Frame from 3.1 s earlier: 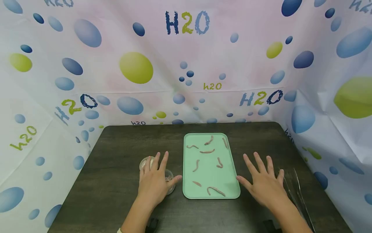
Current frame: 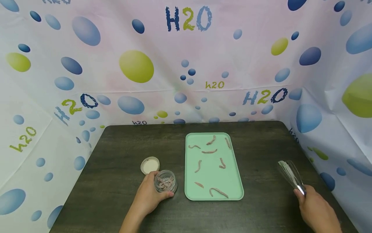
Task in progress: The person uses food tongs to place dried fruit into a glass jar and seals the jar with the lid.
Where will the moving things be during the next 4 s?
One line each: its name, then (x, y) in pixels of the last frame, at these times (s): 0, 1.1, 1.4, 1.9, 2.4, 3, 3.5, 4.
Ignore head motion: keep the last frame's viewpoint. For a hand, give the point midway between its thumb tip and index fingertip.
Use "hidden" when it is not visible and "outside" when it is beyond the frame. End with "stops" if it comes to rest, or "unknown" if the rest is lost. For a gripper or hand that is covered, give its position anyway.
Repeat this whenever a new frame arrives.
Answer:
metal food tongs: (298, 184) (270, 185) (257, 190) (248, 196) (244, 196) (246, 197) stops
right hand: (302, 194) (273, 191) (257, 195) (249, 201) (246, 201) (248, 203) stops

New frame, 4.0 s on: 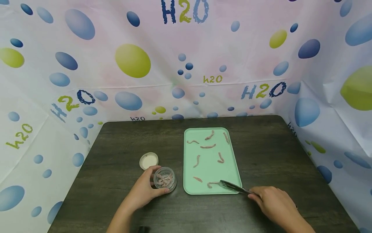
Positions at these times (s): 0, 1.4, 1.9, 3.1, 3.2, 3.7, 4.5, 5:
metal food tongs: (245, 191) (213, 177) (198, 178) (193, 172) (195, 170) (206, 166) (218, 180) (221, 185)
long hooked dried fruit strip: (216, 183) (184, 171) (169, 175) hidden hidden hidden hidden hidden
right hand: (248, 198) (218, 184) (203, 184) (196, 176) (197, 174) (210, 171) (221, 185) (224, 191)

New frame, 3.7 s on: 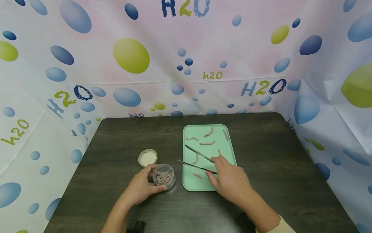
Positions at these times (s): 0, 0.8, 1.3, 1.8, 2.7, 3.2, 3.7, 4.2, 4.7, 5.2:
metal food tongs: (206, 164) (218, 177) (220, 182) (221, 181) (222, 179) (219, 175) (202, 172) (189, 177) (189, 176) (196, 172)
short dried fruit strip: (197, 176) (197, 176) (197, 176) (197, 176) (198, 172) (194, 167) (176, 165) (162, 171) hidden hidden
right hand: (209, 168) (220, 183) (223, 188) (224, 188) (226, 185) (222, 181) (206, 179) (195, 183) (194, 181) (199, 176)

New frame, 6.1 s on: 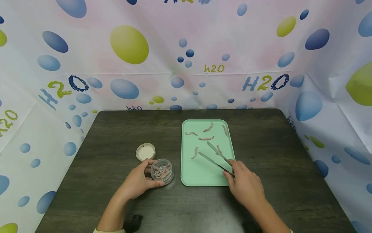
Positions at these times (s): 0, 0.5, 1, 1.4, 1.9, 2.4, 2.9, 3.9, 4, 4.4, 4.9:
metal food tongs: (224, 163) (232, 164) (234, 164) (236, 163) (236, 164) (237, 162) (235, 159) (203, 163) (201, 164) (188, 171) (187, 173)
bent dried fruit strip: (219, 150) (219, 150) (219, 150) (219, 150) (220, 150) (220, 149) (216, 145) (180, 151) (177, 153) (163, 162) hidden
right hand: (225, 168) (237, 169) (240, 170) (240, 169) (242, 169) (243, 168) (239, 165) (208, 168) (205, 169) (194, 176) (191, 178)

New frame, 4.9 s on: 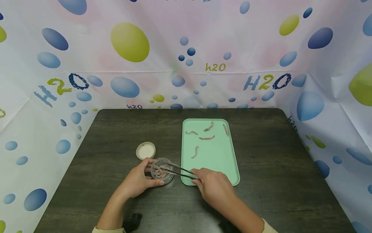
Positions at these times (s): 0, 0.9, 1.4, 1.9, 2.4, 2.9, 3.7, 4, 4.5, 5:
metal food tongs: (187, 173) (199, 167) (209, 160) (217, 152) (217, 150) (216, 152) (216, 152) (216, 152) (218, 150) (218, 148)
right hand: (191, 178) (202, 170) (214, 165) (221, 156) (221, 153) (219, 156) (219, 157) (219, 158) (220, 155) (221, 153)

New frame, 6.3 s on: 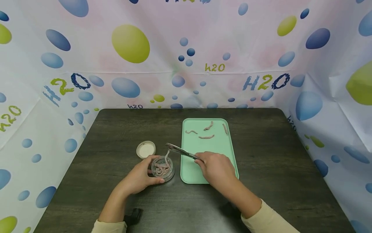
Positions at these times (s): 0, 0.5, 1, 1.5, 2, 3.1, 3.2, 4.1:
metal food tongs: (191, 155) (187, 162) (188, 158) (192, 155) (206, 149) (225, 142) (225, 142) (227, 147)
right hand: (195, 160) (190, 167) (192, 163) (196, 159) (210, 153) (230, 147) (230, 147) (231, 151)

